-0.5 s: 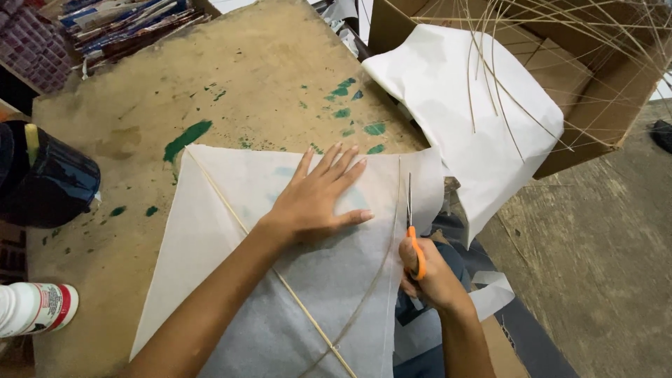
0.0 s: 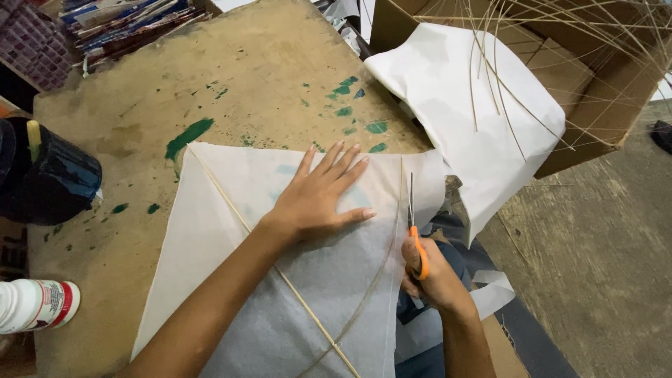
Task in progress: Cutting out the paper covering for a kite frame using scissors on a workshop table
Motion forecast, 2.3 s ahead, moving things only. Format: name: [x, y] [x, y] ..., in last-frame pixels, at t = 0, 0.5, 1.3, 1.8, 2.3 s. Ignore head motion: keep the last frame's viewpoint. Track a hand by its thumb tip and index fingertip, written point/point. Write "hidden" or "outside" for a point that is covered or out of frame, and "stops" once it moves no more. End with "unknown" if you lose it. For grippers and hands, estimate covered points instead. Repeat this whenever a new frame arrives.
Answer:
right hand: [401, 236]/[407, 274] [402, 235]/[417, 275] [403, 226]/[406, 271] [400, 222]/[408, 262] [401, 217]/[407, 261]

